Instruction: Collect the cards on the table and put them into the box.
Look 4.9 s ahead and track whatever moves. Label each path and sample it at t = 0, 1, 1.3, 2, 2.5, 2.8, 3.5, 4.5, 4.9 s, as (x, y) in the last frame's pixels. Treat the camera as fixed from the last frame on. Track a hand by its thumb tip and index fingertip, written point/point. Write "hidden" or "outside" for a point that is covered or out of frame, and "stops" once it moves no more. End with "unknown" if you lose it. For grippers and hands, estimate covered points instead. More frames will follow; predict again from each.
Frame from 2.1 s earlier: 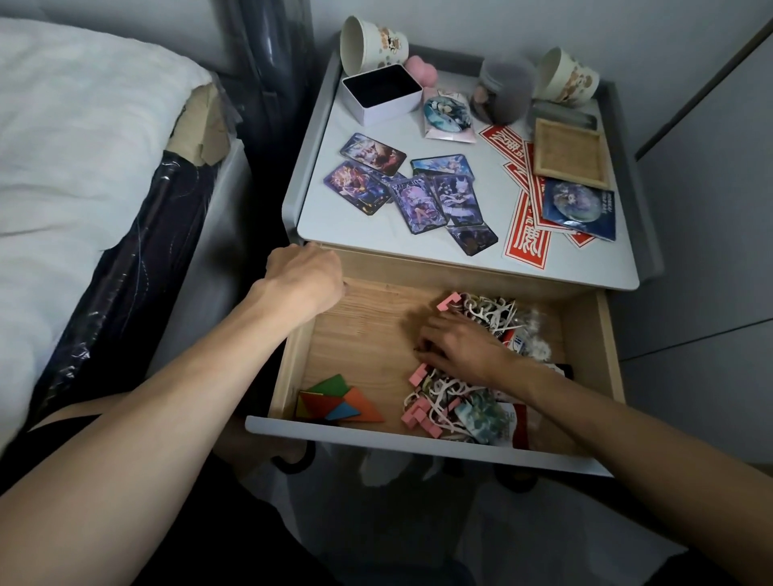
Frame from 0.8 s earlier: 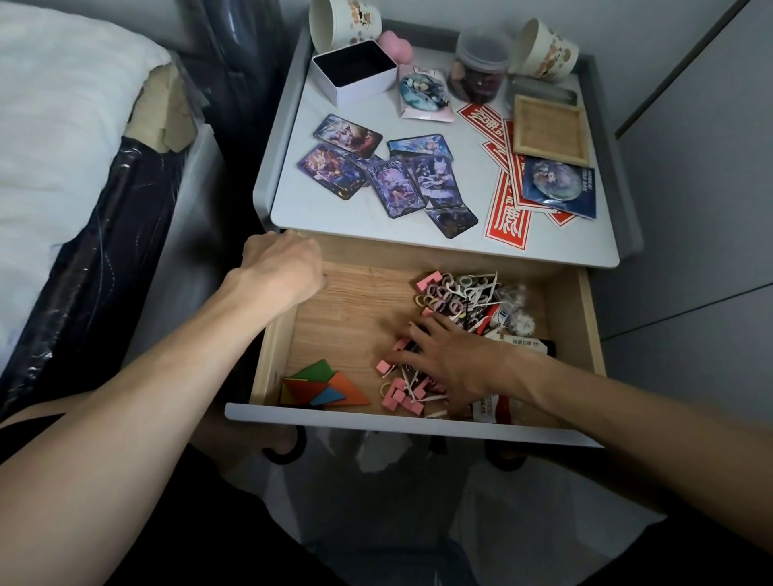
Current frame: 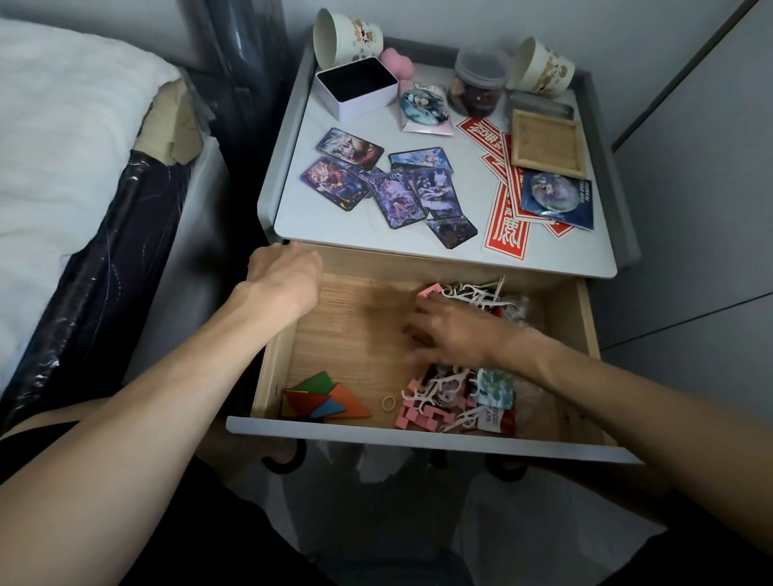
white tin box: (356, 87) (356, 87) (356, 87) (344, 68) (305, 135) (297, 126) (293, 121) (368, 173) (448, 250)
light purple character card: (397, 199) (397, 199) (397, 199) (397, 199) (397, 199) (397, 199) (393, 204) (437, 193) (454, 232)
purple card with white figure: (437, 193) (437, 193) (437, 193) (437, 193) (437, 193) (434, 196) (426, 200) (484, 200) (503, 241)
left hand: (298, 295)/(297, 279) (319, 243)/(299, 244) (302, 141)/(320, 130) (272, 89)/(277, 92) (299, 146)/(300, 130) (293, 133)/(292, 116) (289, 130)/(288, 114) (370, 158)/(373, 160) (451, 228)/(455, 221)
right hand: (410, 361)/(406, 325) (409, 288)/(404, 283) (412, 145)/(407, 141) (348, 102)/(359, 91) (410, 185)/(419, 151) (422, 211)/(430, 165) (395, 178)/(395, 170) (469, 183)/(466, 176) (485, 219)/(490, 207)

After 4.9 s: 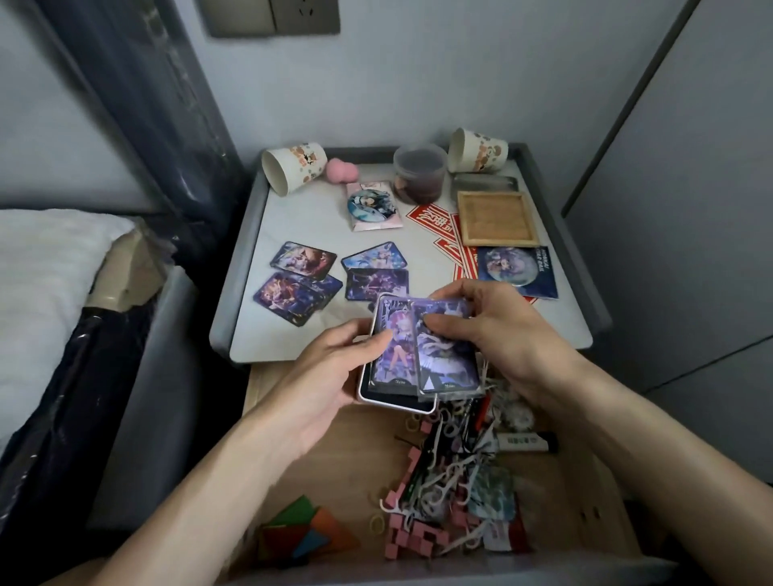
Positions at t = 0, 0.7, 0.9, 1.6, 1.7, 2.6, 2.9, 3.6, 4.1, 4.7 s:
white tin box: (394, 362) (408, 348) (422, 357) (316, 282) (283, 270) (254, 261) (263, 265) (353, 327) (365, 346) (372, 332)
purple card with white figure: (447, 347) (437, 340) (426, 352) (314, 278) (280, 265) (247, 256) (255, 261) (350, 319) (364, 342) (370, 332)
dark purple character card: (377, 284) (377, 284) (377, 284) (377, 284) (377, 284) (374, 251) (374, 259) (415, 279) (405, 306) (422, 273)
light blue character card: (374, 257) (374, 257) (374, 257) (374, 257) (374, 257) (374, 257) (374, 257) (379, 281) (389, 318) (379, 280)
left hand: (392, 339)/(399, 329) (397, 338)/(399, 328) (411, 346)/(413, 335) (305, 284)/(307, 273) (277, 270)/(286, 259) (245, 260)/(254, 248) (251, 258)/(261, 248) (348, 276)/(368, 277) (378, 301)/(382, 311) (368, 305)/(375, 283)
right hand: (426, 324)/(430, 310) (425, 307)/(437, 307) (419, 318)/(428, 315) (418, 300)/(420, 285) (396, 297)/(405, 275) (374, 266)/(370, 234) (376, 282)/(383, 240) (415, 290)/(410, 281) (409, 312)/(406, 292) (437, 276)/(427, 276)

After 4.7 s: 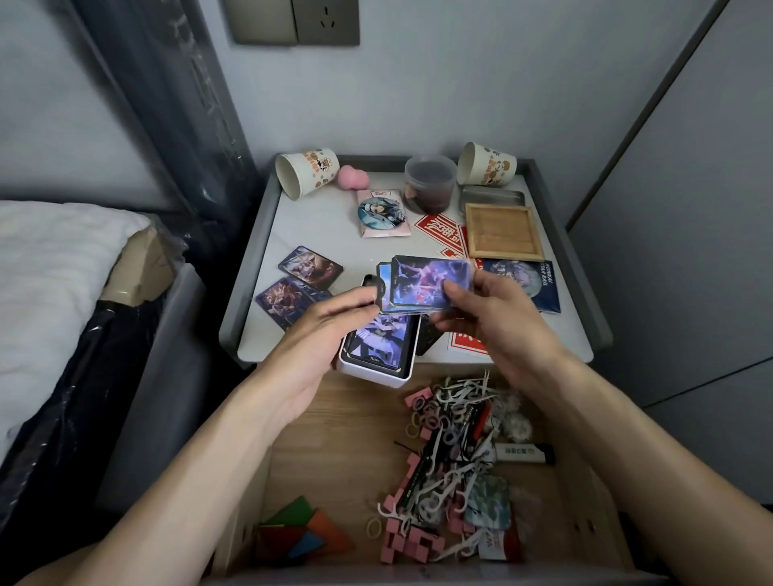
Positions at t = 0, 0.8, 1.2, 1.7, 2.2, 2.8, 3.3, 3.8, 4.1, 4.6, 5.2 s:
white tin box: (380, 338) (398, 360) (406, 360) (405, 352) (395, 349) (195, 269) (192, 272) (196, 269) (198, 271) (201, 273) (385, 336)
dark purple character card: (431, 283) (425, 337) (418, 350) (413, 347) (397, 343) (188, 262) (182, 265) (186, 262) (188, 264) (192, 267) (366, 326)
light blue character card: (389, 288) (401, 370) (397, 382) hidden hidden hidden hidden hidden hidden hidden hidden
reddish character card: (310, 267) (310, 267) (310, 267) (310, 267) (310, 267) (291, 261) (292, 269) (268, 299) (269, 299) (292, 278) (421, 301)
purple and orange character card: (285, 302) (285, 302) (285, 302) (285, 302) (285, 302) (285, 302) (285, 302) (293, 325) (296, 325) (298, 309) (397, 321)
left hand: (378, 312)/(386, 291) (392, 337)/(404, 297) (401, 350)/(407, 299) (392, 336)/(401, 295) (391, 344)/(384, 295) (192, 272)/(156, 247) (188, 273)/(146, 253) (189, 269)/(155, 251) (190, 273)/(152, 254) (196, 274)/(162, 254) (376, 328)/(370, 305)
right hand: (445, 286)/(435, 286) (440, 316)/(432, 313) (430, 324)/(422, 309) (424, 326)/(416, 303) (405, 323)/(405, 301) (290, 275)/(328, 241) (300, 282)/(316, 259) (276, 321)/(306, 269) (282, 319)/(305, 272) (302, 285)/(312, 272) (429, 298)/(424, 304)

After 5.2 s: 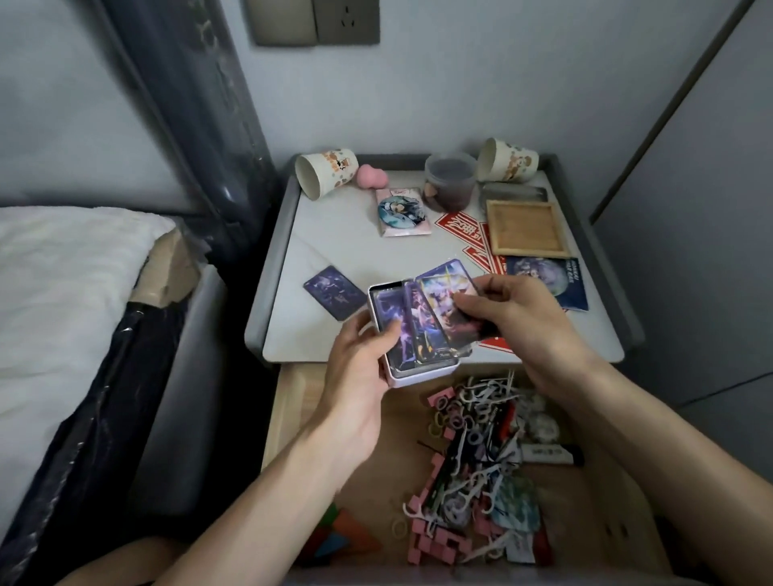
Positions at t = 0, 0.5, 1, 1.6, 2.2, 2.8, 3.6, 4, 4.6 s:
white tin box: (412, 336) (435, 346) (429, 344) (373, 314) (253, 278) (199, 260) (224, 268) (309, 282) (341, 283)
reddish character card: (452, 301) (453, 319) (436, 338) (372, 309) (248, 273) (188, 254) (212, 261) (269, 260) hidden
purple and orange character card: (426, 321) (426, 339) hidden hidden hidden hidden hidden hidden hidden
dark blue character card: (335, 292) (335, 292) (335, 292) (335, 292) (335, 292) (313, 288) (341, 287) (301, 252) (327, 270)
black and blue character card: (425, 321) (425, 321) (425, 321) (425, 321) (397, 337) (320, 282) (351, 282) (321, 244) (347, 266)
left hand: (403, 328)/(396, 305) (425, 341)/(420, 322) (419, 340)/(412, 323) (371, 315)/(365, 301) (254, 274)/(256, 270) (197, 252)/(197, 243) (221, 256)/(224, 246) (296, 266)/(303, 257) (329, 272)/(330, 261)
right hand: (457, 298)/(452, 303) (453, 313)/(451, 314) (436, 335)/(454, 349) (431, 311)/(450, 312) (428, 366)/(397, 313) (314, 308)/(338, 263) (347, 274)/(354, 274) (327, 234)/(324, 224) (351, 258)/(353, 251)

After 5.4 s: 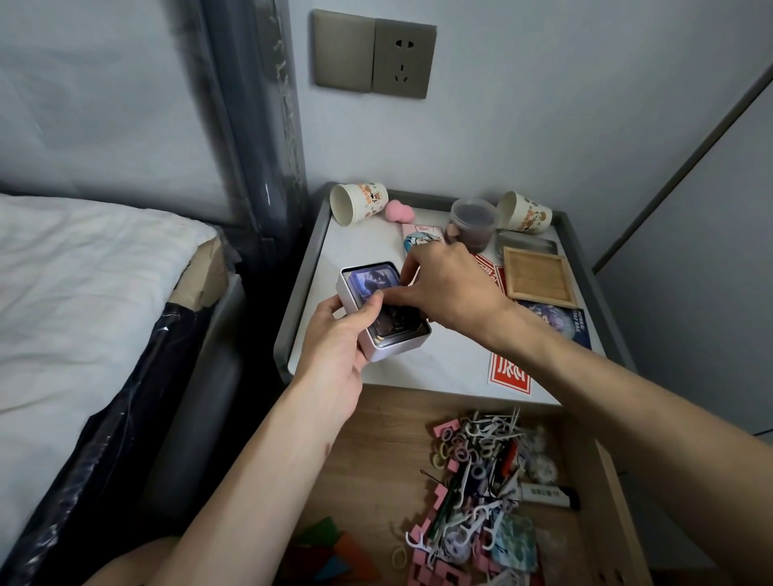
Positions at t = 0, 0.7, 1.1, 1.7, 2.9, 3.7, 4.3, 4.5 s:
white tin box: (383, 312) (385, 312) (387, 309) (387, 294) (438, 339) (435, 360) (433, 356) (435, 353)
white tin lid with picture: (528, 244) (528, 244) (528, 244) (524, 246) (506, 328) (476, 357) (464, 342) (462, 338)
black and blue character card: (384, 303) (386, 304) (387, 301) (387, 286) (437, 333) hidden hidden hidden
left hand: (384, 301)/(373, 290) (381, 297)/(383, 292) (384, 296)/(385, 288) (386, 286)/(382, 279) (438, 335)/(426, 320) (456, 354)/(449, 343) (439, 335)/(446, 333) (430, 332)/(447, 330)
right hand: (377, 290)/(410, 288) (386, 335)/(373, 273) (394, 316)/(381, 268) (490, 277)/(501, 260) (535, 266)/(514, 278) (454, 352)/(491, 318) (447, 373)/(473, 313) (444, 371)/(471, 311)

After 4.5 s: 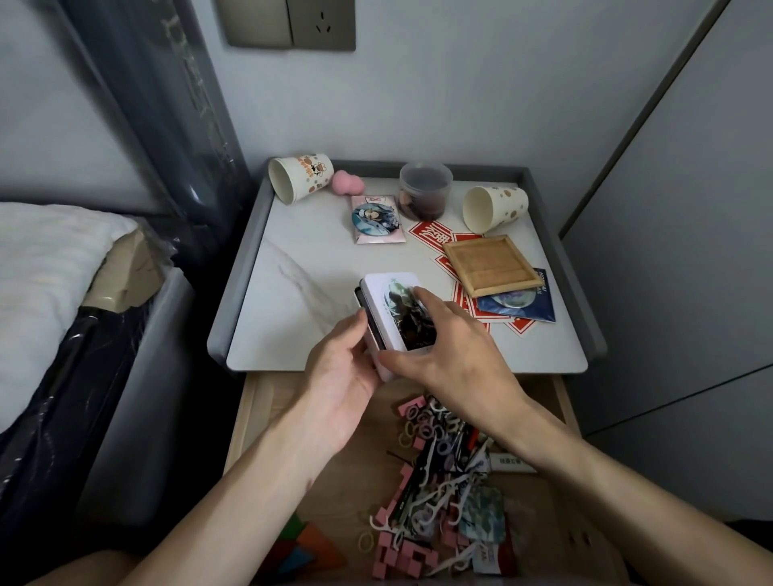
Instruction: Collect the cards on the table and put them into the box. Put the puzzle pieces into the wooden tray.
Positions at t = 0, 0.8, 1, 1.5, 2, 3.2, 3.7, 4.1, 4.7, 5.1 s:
white tin box: (377, 332) (389, 329) (385, 329) (369, 337) (360, 367) (302, 416) (302, 417) (315, 419) stops
white tin lid with picture: (402, 313) (398, 320) (394, 322) (372, 330) (361, 361) (302, 410) (301, 412) (315, 415) stops
square wooden tray: (493, 266) (493, 266) (493, 266) (493, 266) (493, 266) (493, 266) (493, 266) (493, 266) (475, 268) (479, 272)
left hand: (368, 310)/(390, 306) (381, 311)/(395, 307) (381, 316)/(388, 310) (334, 275)/(342, 299) (331, 303)/(327, 358) (230, 430)/(238, 428) (248, 415)/(245, 399) (305, 361)/(344, 348) (359, 340)/(370, 338) (373, 342)/(383, 341)
right hand: (379, 352)/(410, 284) (378, 350)/(407, 292) (373, 359)/(402, 288) (398, 335)/(391, 346) (384, 357)/(370, 362) (320, 402)/(323, 421) (303, 412)/(335, 420) (425, 323)/(436, 306) (467, 287)/(476, 286) (481, 290)/(485, 296)

